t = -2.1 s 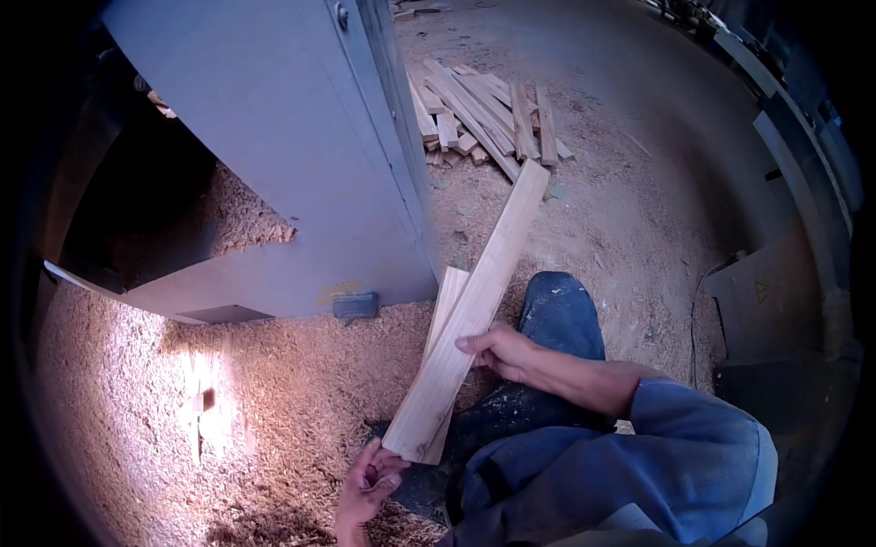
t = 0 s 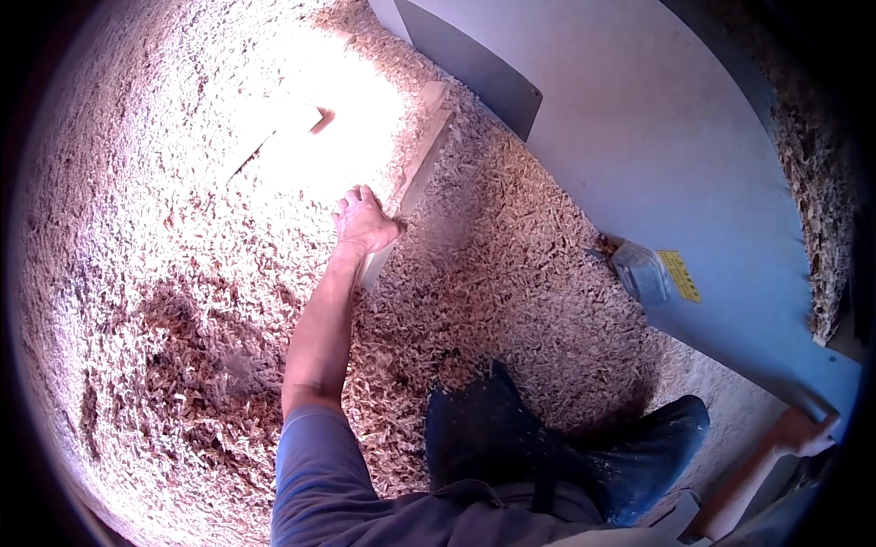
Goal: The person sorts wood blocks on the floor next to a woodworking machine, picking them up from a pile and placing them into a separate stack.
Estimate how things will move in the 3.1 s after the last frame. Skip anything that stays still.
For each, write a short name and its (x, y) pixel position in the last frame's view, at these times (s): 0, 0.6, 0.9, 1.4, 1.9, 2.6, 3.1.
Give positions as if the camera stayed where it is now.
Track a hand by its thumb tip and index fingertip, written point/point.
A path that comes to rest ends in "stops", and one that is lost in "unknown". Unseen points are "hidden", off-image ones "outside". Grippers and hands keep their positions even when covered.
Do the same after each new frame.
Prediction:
bunch of short wooden planks: (407, 185) (415, 202) (411, 196) (404, 190) (427, 203) (449, 252) (548, 420)
left hand: (398, 228)/(367, 199) (377, 213)/(362, 177) (373, 184)/(363, 175) (377, 193)/(367, 195) (417, 236)/(401, 210) (443, 308)/(413, 266) (486, 492)/(495, 447)

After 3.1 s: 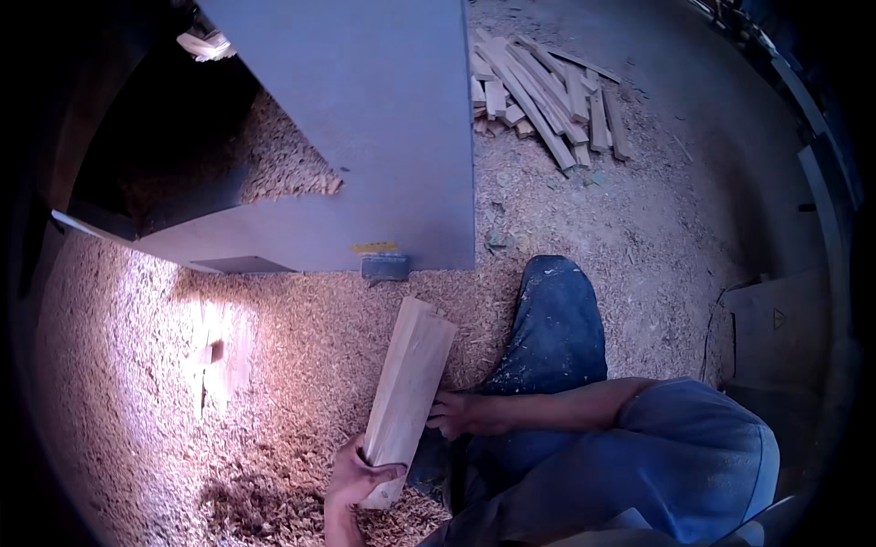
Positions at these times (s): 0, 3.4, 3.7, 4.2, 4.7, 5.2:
stack of pale wooden planks: hidden (274, 381) (313, 412) (477, 369) (628, 40) hidden
left hand: (403, 468)/(384, 435) (281, 395)/(272, 395) (329, 454)/(315, 422) (454, 453)/(430, 387) (557, 268)/(496, 172) (343, 400)/(328, 394)

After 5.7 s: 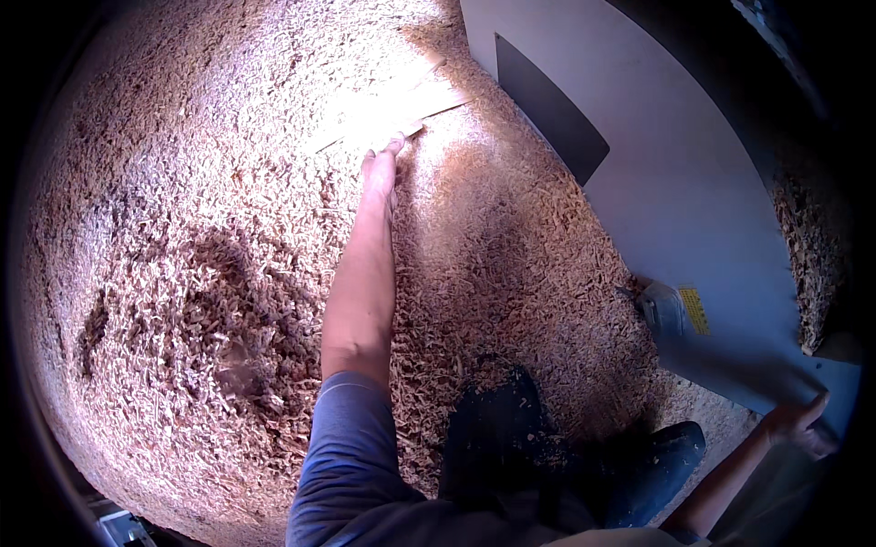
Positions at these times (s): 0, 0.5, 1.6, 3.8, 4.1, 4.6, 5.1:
short pale wooden plank: (418, 112) (414, 148) (729, 420) hidden hidden hidden hidden
bundle of wooden slats: hidden hidden hidden (430, 124) (425, 137) (462, 229) (521, 267)
left hand: (405, 136)/(391, 148) (427, 181)/(423, 179) (619, 468)/(631, 428) (409, 147)/(397, 135) (417, 173)/(396, 157) (449, 276)/(449, 229) (474, 305)/(490, 257)

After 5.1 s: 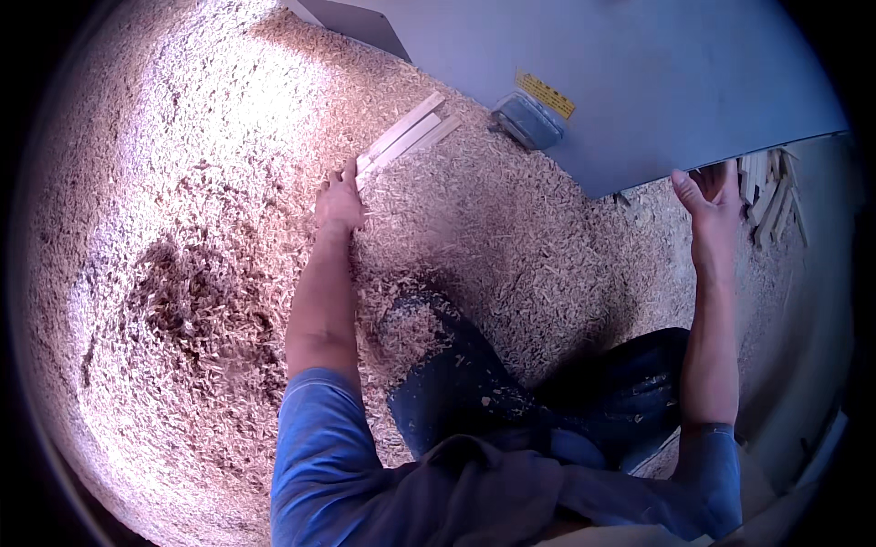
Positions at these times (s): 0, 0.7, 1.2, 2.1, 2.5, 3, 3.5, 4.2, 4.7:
bundle of wooden slats: (383, 153) (325, 240) (723, 417) hidden hidden hidden hidden hidden hidden
left hand: (354, 205)/(350, 157) (291, 281)/(287, 239) (702, 518)/(687, 450) (837, 344)/(805, 374) unknown
right hand: (675, 174)/(710, 132) (514, 416)/(511, 359) (697, 506)/(665, 431) (794, 477)/(785, 468) unknown

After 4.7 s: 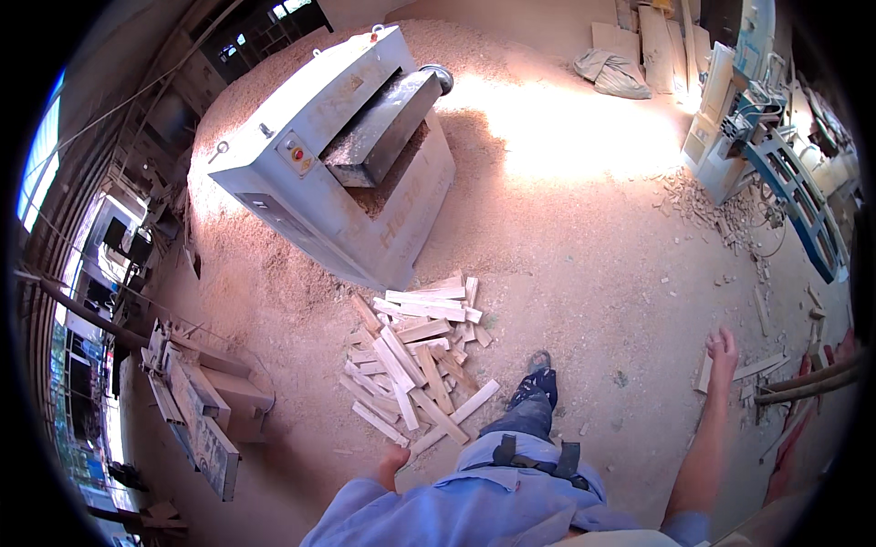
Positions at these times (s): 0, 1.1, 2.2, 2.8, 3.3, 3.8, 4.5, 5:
left hand: (402, 451)/(400, 450) (512, 247)/(501, 247) (419, 88)/(403, 92) (424, 83)/(415, 90) (424, 75)/(421, 83) (415, 53)/(418, 53) (415, 42)/(418, 42) (402, 37)/(406, 38)
right hand: (708, 348)/(713, 333) (631, 219)/(628, 214) (605, 121)/(603, 122) (477, 79)/(473, 82) (359, 77)/(359, 79) (324, 88)/(326, 88) (323, 93)/(326, 91) (329, 115)/(332, 111)

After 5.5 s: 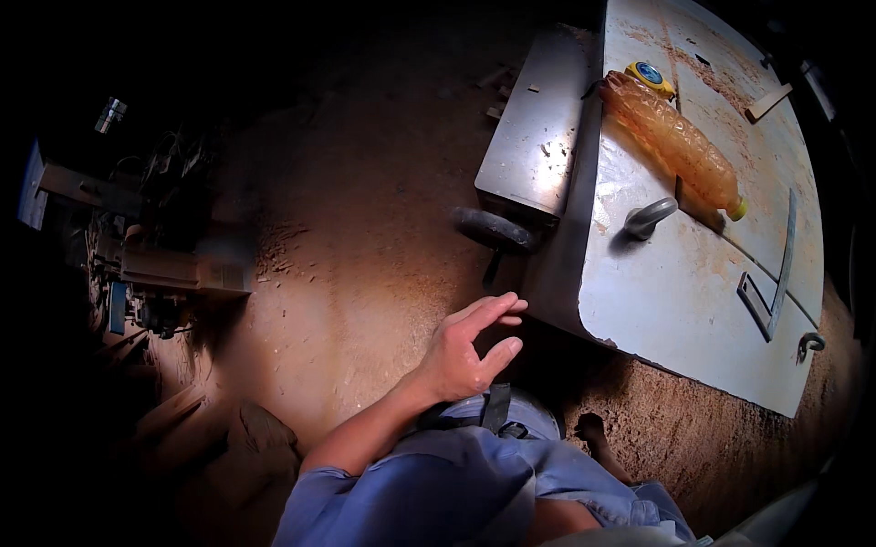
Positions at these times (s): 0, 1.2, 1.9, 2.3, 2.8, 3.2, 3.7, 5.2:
left hand: (512, 342)/(512, 295) (349, 263)/(350, 264) (339, 129)/(343, 128) (377, 59)/(379, 58) (341, 91)/(340, 94) (380, 16)/(380, 19) outside unknown
right hand: (575, 430)/(580, 425) (449, 126)/(456, 118) (560, 86)/(583, 65) (560, 94)/(583, 74) (567, 94)/(574, 97) (462, 9)/(469, 8) (493, 31)/(501, 36) outside

